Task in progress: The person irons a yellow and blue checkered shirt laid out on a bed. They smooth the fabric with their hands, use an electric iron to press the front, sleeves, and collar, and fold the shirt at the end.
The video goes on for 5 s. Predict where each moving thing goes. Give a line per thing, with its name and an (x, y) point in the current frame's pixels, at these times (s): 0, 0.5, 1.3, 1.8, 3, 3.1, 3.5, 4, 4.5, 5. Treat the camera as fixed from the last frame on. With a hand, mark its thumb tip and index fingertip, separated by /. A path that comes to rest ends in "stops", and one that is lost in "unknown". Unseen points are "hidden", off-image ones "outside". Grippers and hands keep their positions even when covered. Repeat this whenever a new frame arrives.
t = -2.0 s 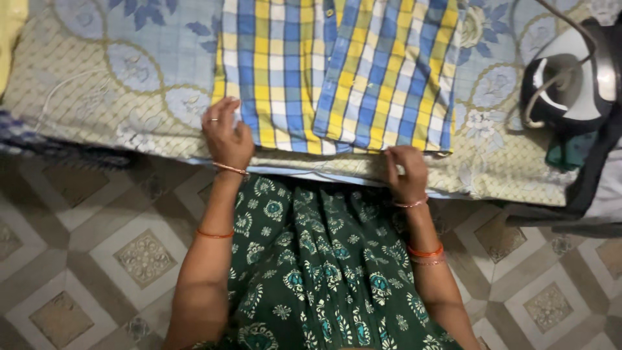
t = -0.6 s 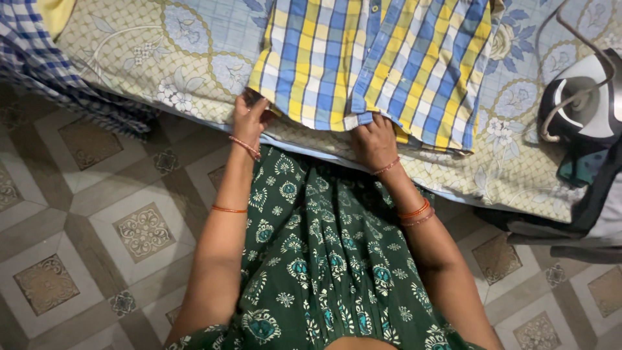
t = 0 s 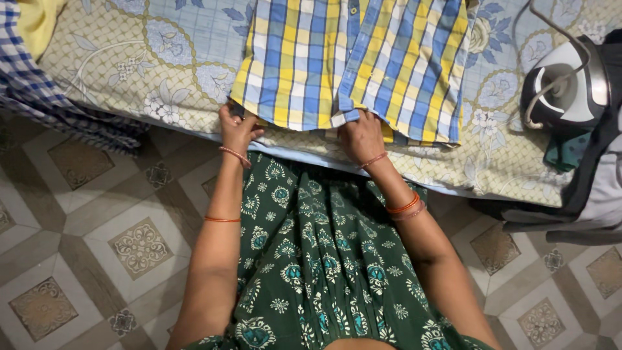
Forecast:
yellow and blue checkered shirt: (352, 58) (350, 64) (352, 63) (351, 63) (347, 67) (347, 67) (357, 72) (355, 71) (350, 72) (349, 71)
left hand: (254, 115)/(235, 103) (245, 119)/(228, 102) (225, 100)/(223, 94) (224, 101)/(223, 94) (221, 106)/(219, 99) (221, 106)/(219, 99) (268, 99)/(267, 91) (348, 104)/(337, 88) (345, 109)/(331, 86) (342, 111)/(330, 89)
right hand: (343, 133)/(343, 127) (339, 159)/(340, 155) (347, 144)/(344, 135) (343, 137)/(343, 129) (335, 153)/(335, 147) (335, 154)/(337, 149) (429, 140)/(436, 133) (460, 144)/(464, 140) (438, 152)/(454, 147) (434, 154)/(455, 149)

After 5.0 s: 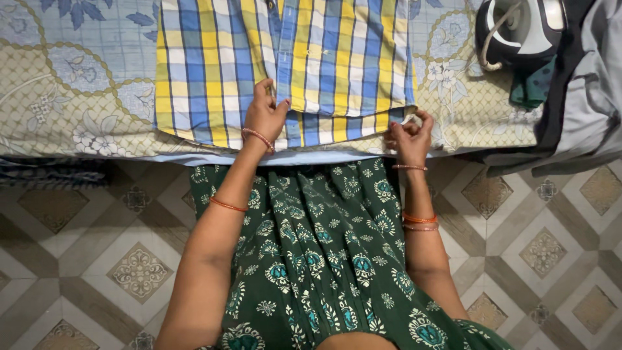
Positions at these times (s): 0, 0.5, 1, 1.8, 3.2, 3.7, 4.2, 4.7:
yellow and blue checkered shirt: (284, 58) (285, 56) (281, 58) (282, 26) (292, 8) (289, 13) (290, 8) (293, 12)
left hand: (287, 102)/(270, 82) (286, 102)/(281, 85) (287, 143)/(285, 129) (263, 58)/(246, 38) outside outside outside outside
right hand: (394, 123)/(415, 113) (424, 101)/(425, 98) (418, 123)/(418, 120) (287, 37)/(283, 31) (264, 13)/outside (265, 17)/outside (267, 11)/outside outside

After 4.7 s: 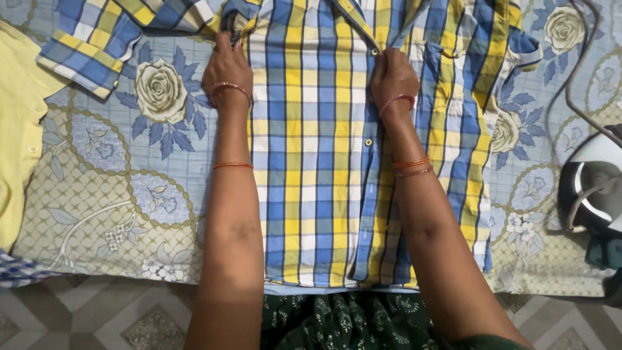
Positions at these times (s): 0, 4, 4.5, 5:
yellow and blue checkered shirt: (369, 122) (369, 123) (364, 107) (361, 107)
left hand: (239, 42)/(228, 38) (219, 13)/(208, 21) outside/(232, 9) (241, 38)/(210, 26)
right hand: (379, 54)/(382, 57) (344, 17)/outside (276, 123)/(280, 79) (272, 113)/(278, 70)

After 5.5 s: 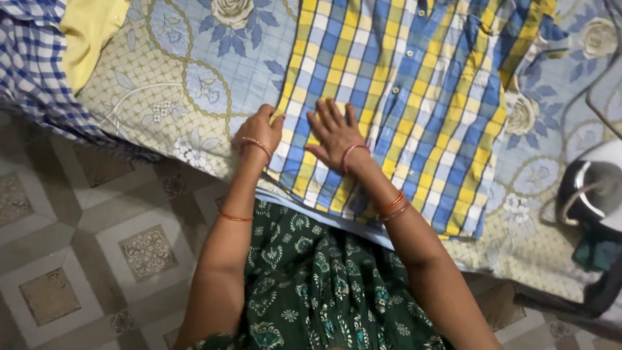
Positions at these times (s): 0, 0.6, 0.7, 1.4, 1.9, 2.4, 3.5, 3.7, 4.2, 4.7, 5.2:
yellow and blue checkered shirt: (394, 95) (392, 101) (392, 102) (394, 106) (393, 105) (397, 106) (402, 105) (400, 106) (400, 111) (398, 126) (396, 125)
left hand: (282, 116)/(272, 113) (272, 126)/(258, 118) (280, 128)/(262, 111) (381, 189)/(378, 172) (390, 196)/(392, 176) (391, 188)/(391, 166) (389, 189)/(388, 174) (391, 188)/(388, 176) (384, 197)/(387, 181) (386, 197)/(379, 188) (377, 199)/(378, 191)
right hand: (306, 146)/(309, 111) (334, 153)/(340, 132) (372, 133)/(378, 123) (393, 123)/(414, 113) (413, 120)/(421, 111) (423, 117)/(422, 107) (407, 83)/(419, 74) (410, 86)/(412, 82) (386, 161)/(391, 137) (419, 200)/(416, 194) (413, 188)/(415, 175)

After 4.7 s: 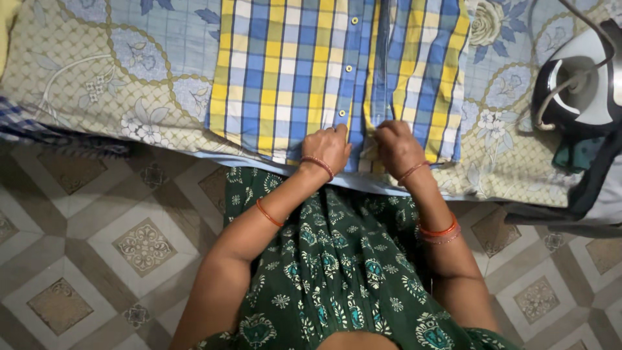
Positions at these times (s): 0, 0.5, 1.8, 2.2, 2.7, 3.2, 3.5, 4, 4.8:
yellow and blue checkered shirt: (346, 68) (343, 66) (345, 49) (348, 27) stops
black and white electric iron: (579, 84) (579, 84) (602, 82) (510, 35) (291, 80) (292, 104) (284, 59) outside outside
left hand: (349, 145)/(340, 136) (342, 149)/(342, 141) (394, 143)/(384, 142) (338, 121)/(331, 123) (248, 97)/(244, 102) (243, 85)/(236, 81) (240, 85)/(231, 76) (247, 90)/(233, 74) (249, 88)/(228, 68)
right hand: (380, 139)/(375, 134) (368, 125)/(367, 111) (577, 81)/(585, 83) (522, 52)/(547, 36) (298, 77)/(311, 65) (291, 98)/(303, 95) (280, 47)/(294, 49) outside outside

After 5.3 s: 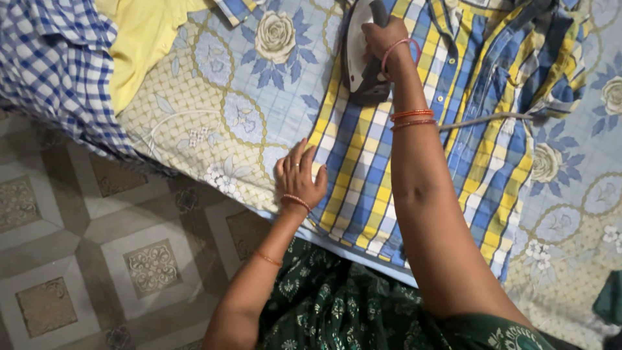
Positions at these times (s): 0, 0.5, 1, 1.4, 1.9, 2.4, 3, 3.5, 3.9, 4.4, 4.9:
black and white electric iron: (368, 49) (356, 141) (337, 155) (327, 182) (360, 206) (390, 155) (413, 63) (408, 88) (410, 116) (435, 68) (410, 107)
left hand: (323, 167)/(311, 145) (313, 163)/(296, 141) (281, 172)/(272, 160) (263, 178)/(253, 164) (294, 176)/(289, 165) (343, 144)/(348, 133) (359, 142)/(353, 119) (360, 143)/(354, 120) (361, 142)/(358, 118) (358, 150)/(354, 124) (357, 145)/(353, 120)
right hand: (365, 27)/(371, 34) (351, 135)/(358, 132) (331, 151)/(337, 145) (320, 180)/(325, 174) (353, 204)/(363, 196) (388, 140)/(397, 139) (414, 48)/(417, 52) (410, 70)/(414, 75) (412, 100)/(417, 103) (445, 40)/(444, 50) (413, 90)/(417, 92)

